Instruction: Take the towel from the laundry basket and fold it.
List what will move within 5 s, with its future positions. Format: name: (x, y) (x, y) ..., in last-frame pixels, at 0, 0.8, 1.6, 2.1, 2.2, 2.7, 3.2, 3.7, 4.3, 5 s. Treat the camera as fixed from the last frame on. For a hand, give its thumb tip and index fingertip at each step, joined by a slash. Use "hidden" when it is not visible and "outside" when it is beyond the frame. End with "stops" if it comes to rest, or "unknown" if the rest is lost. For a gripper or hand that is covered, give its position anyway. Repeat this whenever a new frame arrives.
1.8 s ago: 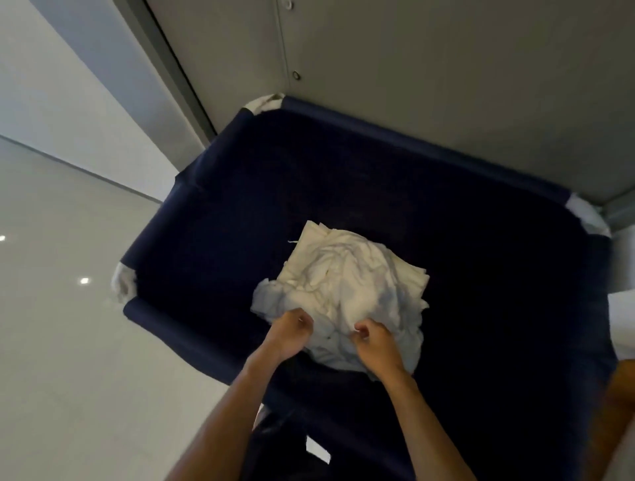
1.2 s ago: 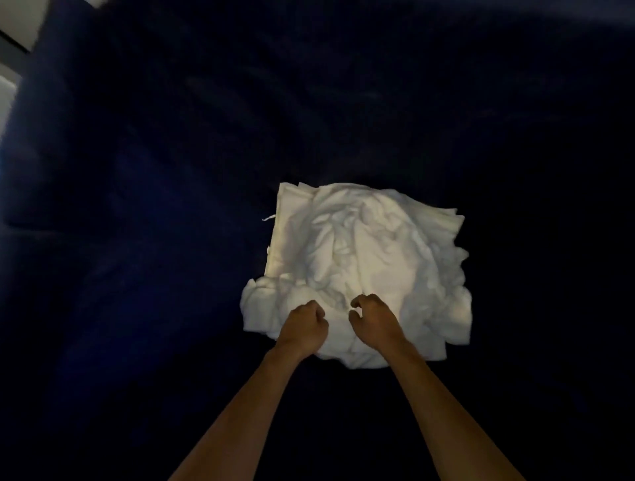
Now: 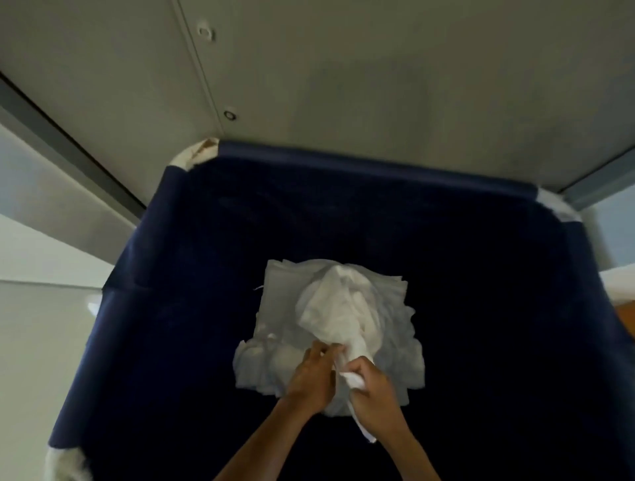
white towel: (342, 315) (430, 425) (389, 352) (402, 331) (406, 329) (361, 364) (369, 365) (408, 362) (374, 352) (406, 367)
left hand: (330, 366)/(341, 343) (415, 377)/(426, 378) (375, 328)/(373, 318) (443, 354)/(431, 341) (445, 344)/(422, 330) (394, 341)/(373, 345) (273, 316)/(261, 316) (432, 415)/(398, 333) (414, 331)/(381, 298) (384, 400)/(370, 393)
right hand: (354, 382)/(344, 380) (500, 427)/(494, 403) (474, 358)/(488, 364) (498, 336)/(502, 308) (480, 375)/(485, 320) (387, 413)/(386, 407) (519, 377)/(518, 417) (517, 367)/(546, 435) (419, 397)/(426, 419) (489, 366)/(480, 390)

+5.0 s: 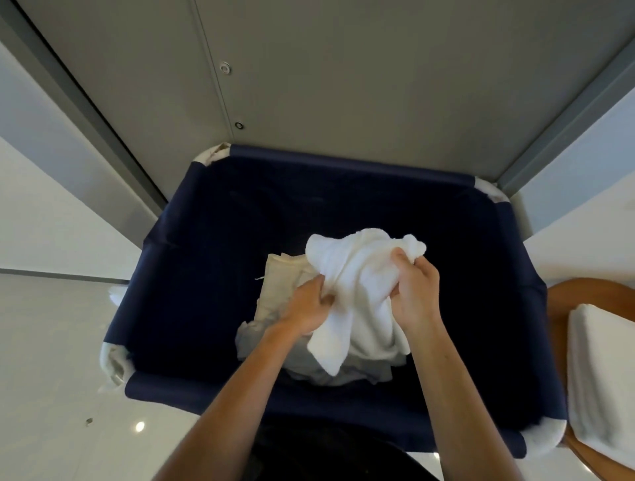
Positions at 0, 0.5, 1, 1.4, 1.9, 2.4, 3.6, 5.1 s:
white towel: (362, 293) (336, 296) (334, 308) (353, 290) (340, 296) (350, 295) (350, 260) (334, 280)
left hand: (336, 293)/(329, 293) (329, 214)/(337, 220) (361, 258)/(358, 251) (325, 251)/(335, 255) (346, 207)/(338, 230) (365, 243)/(382, 215) (326, 204)/(337, 193) (328, 203)/(338, 196)
right hand: (394, 253)/(388, 267) (385, 303)/(389, 316) (361, 261)/(362, 263) (405, 232)/(403, 218) (348, 270)/(347, 249) (378, 243)/(366, 239) (414, 174)/(398, 177) (362, 236)/(369, 243)

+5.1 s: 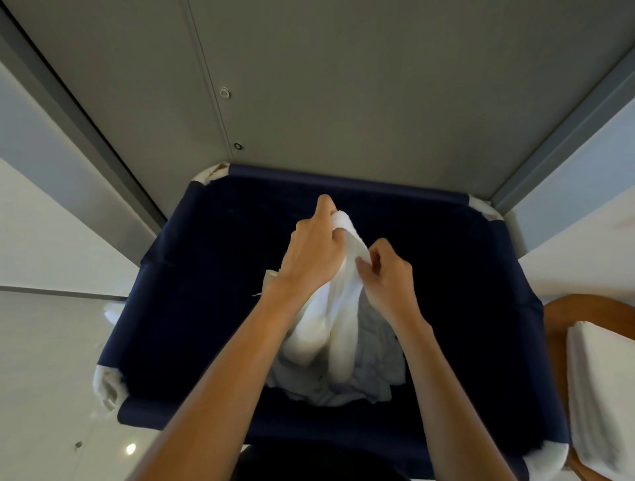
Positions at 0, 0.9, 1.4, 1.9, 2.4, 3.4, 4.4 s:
white towel: (332, 303) (329, 310) (321, 310) (305, 295) (329, 337) (315, 333) (312, 328)
left hand: (326, 227)/(336, 221) (344, 231)/(336, 239) (343, 223)/(340, 233) (234, 199)/(234, 194) (338, 288)/(351, 280) (315, 274)/(331, 284) (300, 278)/(335, 288)
right hand: (360, 259)/(367, 265) (358, 271)/(347, 258) (326, 309)/(330, 311) (353, 325)/(359, 332) (342, 289)/(342, 287) (332, 317)/(330, 291) (347, 333)/(344, 332)

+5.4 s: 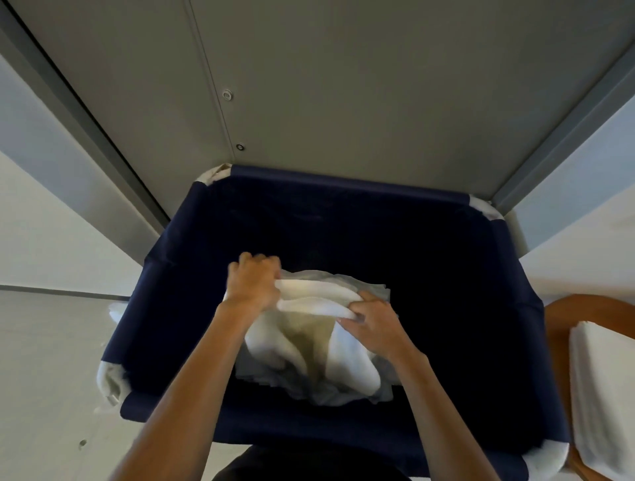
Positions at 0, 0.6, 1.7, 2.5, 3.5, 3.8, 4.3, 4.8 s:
white towel: (313, 327) (326, 339) (310, 329) (321, 334) (333, 339) (324, 337) (333, 337) (335, 340)
left hand: (268, 283)/(279, 271) (307, 298)/(322, 297) (297, 288)/(310, 283) (284, 293)/(294, 289) (325, 317)/(332, 310) (338, 301)/(338, 306) (361, 298)/(353, 302) (353, 297)/(342, 300)
right hand: (340, 316)/(353, 322) (351, 325)/(347, 303) (315, 350)/(326, 334) (336, 337)/(353, 339) (357, 331)/(363, 332) (351, 325)/(356, 325) (353, 312)/(353, 315) (360, 313)/(363, 313)

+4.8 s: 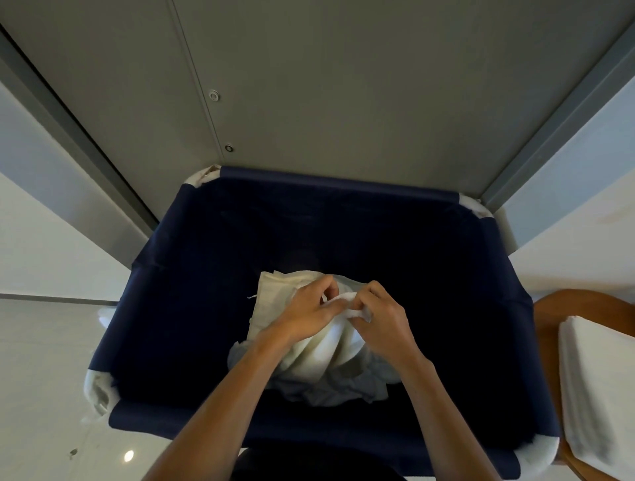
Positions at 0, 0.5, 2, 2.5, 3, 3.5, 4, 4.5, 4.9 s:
white towel: (327, 342) (331, 344) (331, 341) (343, 317) (350, 318) (348, 319) (353, 322) (363, 314) (343, 312)
left hand: (345, 299)/(334, 302) (341, 303)/(344, 303) (348, 312)/(338, 316) (331, 299)/(325, 299) (350, 301)/(352, 296) (325, 293)/(320, 294) (329, 305)/(331, 302) (272, 304)/(281, 306) (291, 285)/(305, 283)
right hand: (352, 315)/(354, 314) (351, 310)/(364, 320) (374, 301)/(368, 300) (404, 269)/(396, 262) (400, 276)/(390, 269) (416, 278)/(410, 275) (415, 272)/(411, 267) (471, 250)/(477, 238) (418, 264)/(411, 256)

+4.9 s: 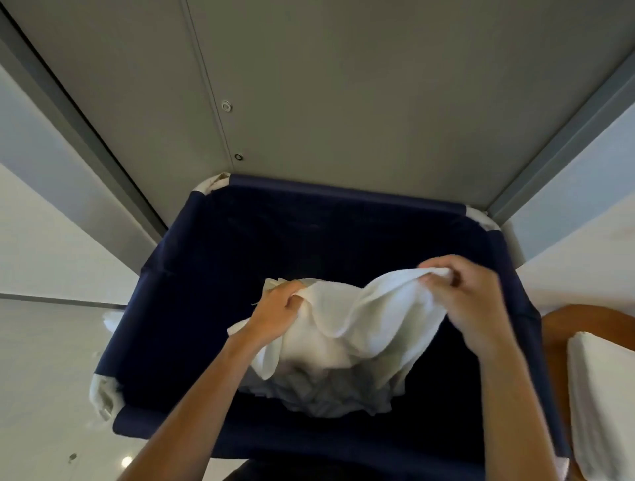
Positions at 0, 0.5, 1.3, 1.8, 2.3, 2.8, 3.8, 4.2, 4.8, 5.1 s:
white towel: (347, 322) (326, 341) (324, 327) (319, 344) (324, 343) (313, 357) (342, 324) (343, 326) (320, 305) (316, 298)
left hand: (295, 293)/(310, 292) (317, 302)/(328, 301) (250, 303)/(249, 308) (282, 327)/(279, 335) (322, 339)/(322, 345) (327, 338)/(323, 339) (299, 353)/(305, 349) (284, 365)/(289, 338) (246, 245)/(244, 242) (237, 252)/(235, 256)
right hand: (424, 277)/(417, 268) (343, 313)/(336, 313) (397, 288)/(393, 285) (380, 332)/(382, 334) (359, 311)/(358, 323) (316, 351)/(330, 334) (384, 295)/(379, 285) (402, 295)/(395, 282) (450, 283)/(435, 268) (439, 273)/(427, 260)

